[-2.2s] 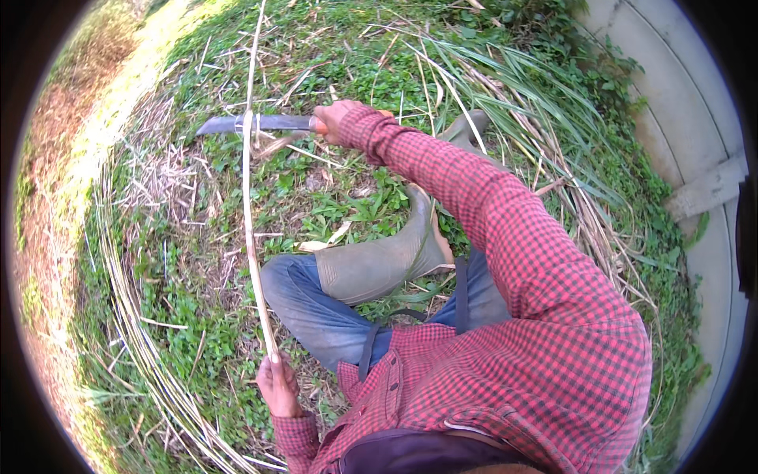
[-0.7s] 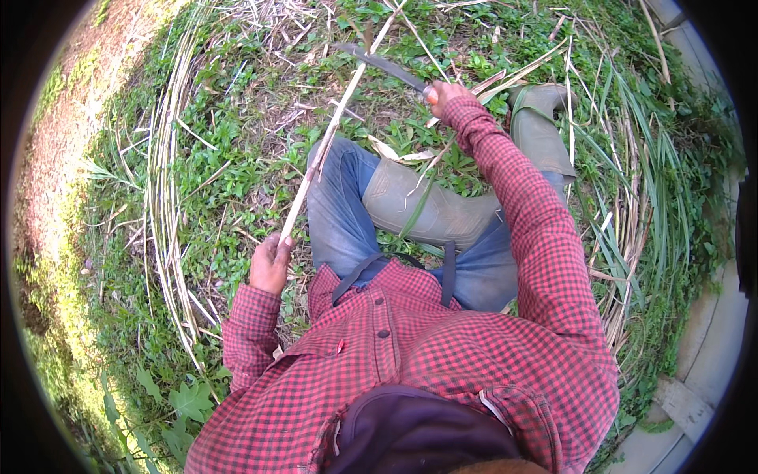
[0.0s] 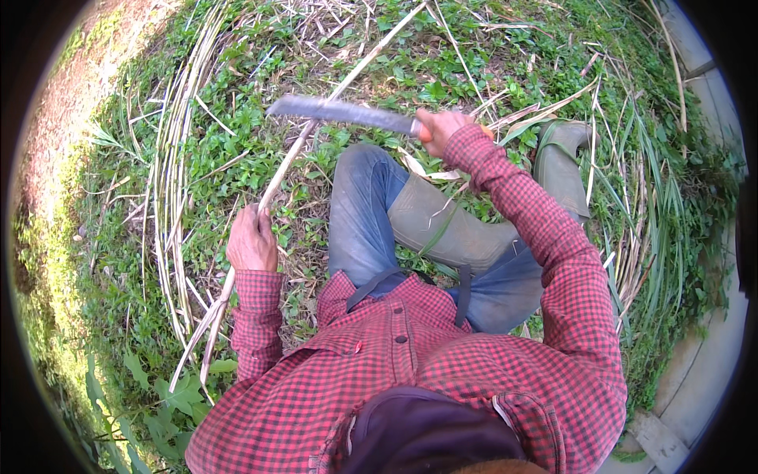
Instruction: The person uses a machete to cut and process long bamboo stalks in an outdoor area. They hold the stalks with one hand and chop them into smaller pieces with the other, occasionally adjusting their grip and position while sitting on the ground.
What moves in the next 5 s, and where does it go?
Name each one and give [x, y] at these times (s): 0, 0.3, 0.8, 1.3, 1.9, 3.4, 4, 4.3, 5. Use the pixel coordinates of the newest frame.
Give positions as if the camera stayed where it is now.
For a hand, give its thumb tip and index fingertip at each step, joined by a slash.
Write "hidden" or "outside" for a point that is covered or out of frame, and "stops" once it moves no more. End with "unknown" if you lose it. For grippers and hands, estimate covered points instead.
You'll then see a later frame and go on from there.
machete with orange handle: [377, 118] [384, 114] [348, 140] [387, 86] [426, 52] [407, 127] [434, 82] [408, 138] [433, 122]
long pale bamboo stalk: [290, 156] [297, 161] [297, 150] [293, 131] [309, 117] [349, 159] [360, 136] [360, 153] [388, 131]
left hand: [264, 212]/[256, 208] [272, 219]/[262, 211] [260, 210]/[249, 219] [217, 242]/[211, 251] [221, 274]/[220, 279] [287, 278]/[291, 292] [297, 261]/[296, 267] [304, 278]/[298, 276] [352, 204]/[355, 214]
right hand: [429, 140]/[427, 124] [439, 131]/[438, 118] [403, 149]/[402, 136] [424, 108]/[433, 100] [454, 87]/[459, 76] [457, 134]/[453, 120] [457, 109]/[463, 106] [455, 136]/[453, 123] [468, 155]/[471, 142]

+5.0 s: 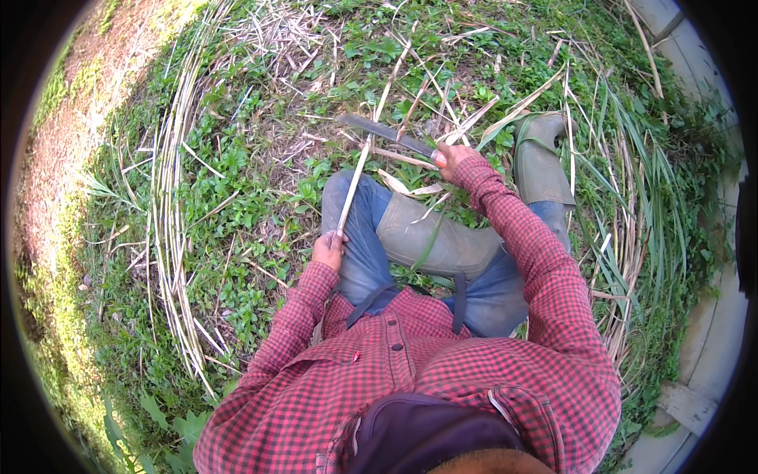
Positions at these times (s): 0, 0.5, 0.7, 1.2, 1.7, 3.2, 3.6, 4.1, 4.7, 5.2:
machete with orange handle: [405, 140] [433, 94] [467, 78] [488, 85] [497, 87] [451, 103] [480, 76] [477, 87] [461, 102] [454, 91]
long pale bamboo stalk: [364, 156] [368, 158] [371, 161] [370, 195] [356, 180] [357, 179] [362, 182] [362, 187] [364, 180] [370, 172]
left hand: [340, 231]/[345, 240] [295, 306]/[300, 328] [286, 318]/[290, 341] [281, 349]/[281, 367] [283, 331]/[289, 349] [292, 312]/[297, 318] [293, 321]/[294, 322] [298, 323]/[294, 321] [301, 318]/[301, 322] [301, 320]/[302, 324]
right hand: [444, 166]/[445, 153] [468, 131]/[469, 116] [488, 118]/[493, 108] [497, 123]/[503, 113] [491, 114]/[505, 105] [486, 119]/[484, 108] [498, 105]/[506, 95] [497, 115]/[501, 106] [494, 121]/[491, 110] [492, 110]/[490, 99]

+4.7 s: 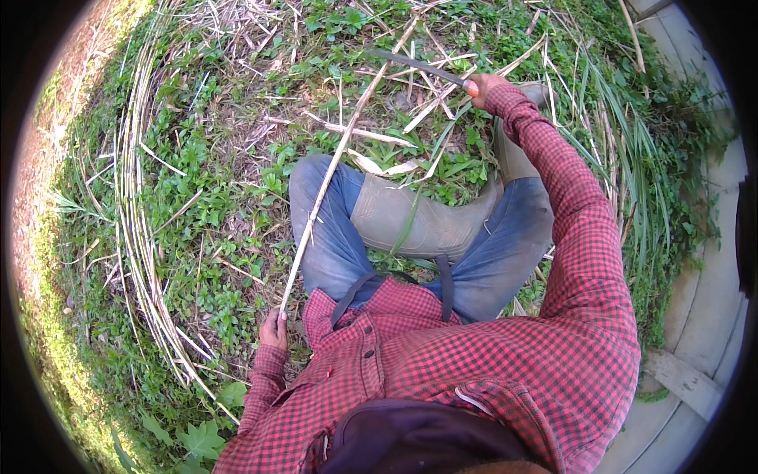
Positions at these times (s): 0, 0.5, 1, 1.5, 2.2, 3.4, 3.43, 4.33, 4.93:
machete with orange handle: [438, 73] [430, 61] [438, 83] [457, 81] [533, 46] [454, 110] [450, 112] [403, 96] [438, 38]
long pale bamboo stalk: [335, 161] [341, 151] [353, 164] [356, 167] [359, 154] [312, 130] [308, 130] [308, 163] [296, 143]
left hand: [282, 314]/[283, 317] [283, 315]/[284, 319] [289, 314]/[288, 320] [290, 314]/[287, 311] [290, 314]/[289, 317] [253, 240]/[251, 243] [251, 238]/[248, 242] [250, 288]/[246, 290] [221, 295]/[216, 302]
right hand: [474, 94]/[471, 81] [472, 82]/[470, 70] [483, 95]/[478, 82] [498, 92]/[496, 83] [518, 75]/[531, 76] [468, 165]/[478, 149] [464, 167]/[475, 149] [447, 111]/[448, 99] [460, 67]/[466, 62]

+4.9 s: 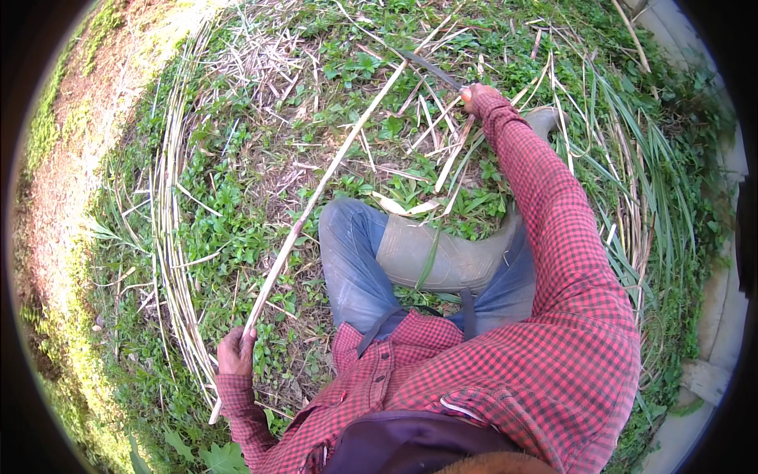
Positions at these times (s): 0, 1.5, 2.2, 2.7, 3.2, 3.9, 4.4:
machete with orange handle: [443, 76] [460, 141] [394, 220] [383, 189] [442, 137] [442, 137] [438, 125]
long pale bamboo stalk: [320, 190] [369, 189] [378, 162] [367, 153] [372, 162] [424, 154] [426, 178]
left hand: [254, 327]/[250, 333] [337, 254]/[317, 233] [350, 250]/[350, 253] [331, 241]/[337, 258] [328, 259]/[337, 270] [386, 238]/[392, 243] [396, 256]/[403, 264]
right hand: [467, 102]/[473, 96] [467, 183]/[469, 174] [439, 247]/[437, 227] [434, 201]/[433, 187] [491, 169]/[491, 153] [435, 181]/[444, 169] [423, 163]/[423, 155]

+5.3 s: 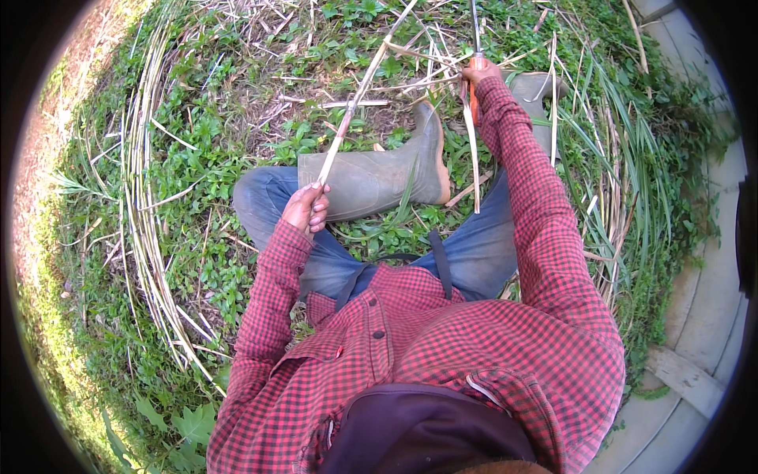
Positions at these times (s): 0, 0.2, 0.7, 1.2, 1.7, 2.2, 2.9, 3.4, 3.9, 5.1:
machete with orange handle: [477, 45] [504, 21] [407, 86] [428, 128] [483, 91] [510, 87] [402, 96] [279, 93] [259, 100] [398, 170]
long pale bamboo stalk: [364, 87] [374, 93] [408, 107] [413, 105] [417, 106] [420, 107] [351, 92] [342, 66] [350, 76] [338, 75]
left hand: [315, 187]/[325, 193] [314, 204]/[321, 209] [329, 213]/[336, 222] [322, 214]/[334, 225] [316, 211]/[326, 225] [314, 206]/[323, 228] [253, 176]/[256, 169] [235, 159]/[230, 154] [245, 159]/[239, 154] [229, 173]/[235, 165]
right hand: [452, 70]/[463, 65] [484, 43]/[499, 40] [449, 110]/[457, 90] [473, 156]/[479, 144] [506, 125]/[509, 114] [518, 117]/[523, 110] [397, 129]/[407, 114] [298, 115]/[301, 79] [298, 122]/[298, 87] [446, 195]/[455, 171]

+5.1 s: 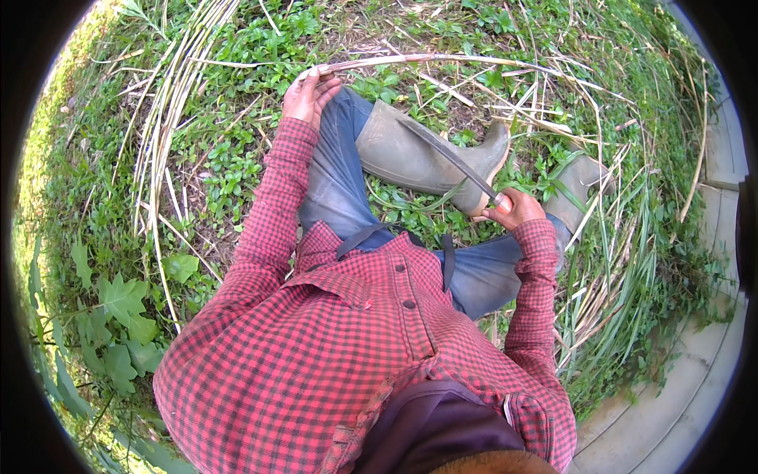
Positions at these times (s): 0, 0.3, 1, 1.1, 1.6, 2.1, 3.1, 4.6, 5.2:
machete with orange handle: [462, 166] [434, 158] [440, 170] stops
long pale bamboo stalk: [468, 58] [464, 60] [515, 127] [519, 136] [521, 150] [508, 151] [485, 136] [522, 106] [541, 99]
left hand: [316, 69]/[324, 67] [325, 73]/[330, 69] [413, 161]/[423, 142] [421, 172]/[432, 151] [428, 190]/[437, 171] [430, 180]/[438, 164] [413, 149]/[420, 147] [414, 124]/[413, 106] [418, 99]/[418, 88]
right hand: [486, 212]/[502, 198] [449, 201]/[464, 186] [431, 158]/[424, 156] [438, 165]/[431, 164] [441, 179]/[433, 182] [441, 183]/[434, 177] [515, 185]/[513, 181] [439, 117]/[433, 106] [444, 103]/[442, 95]

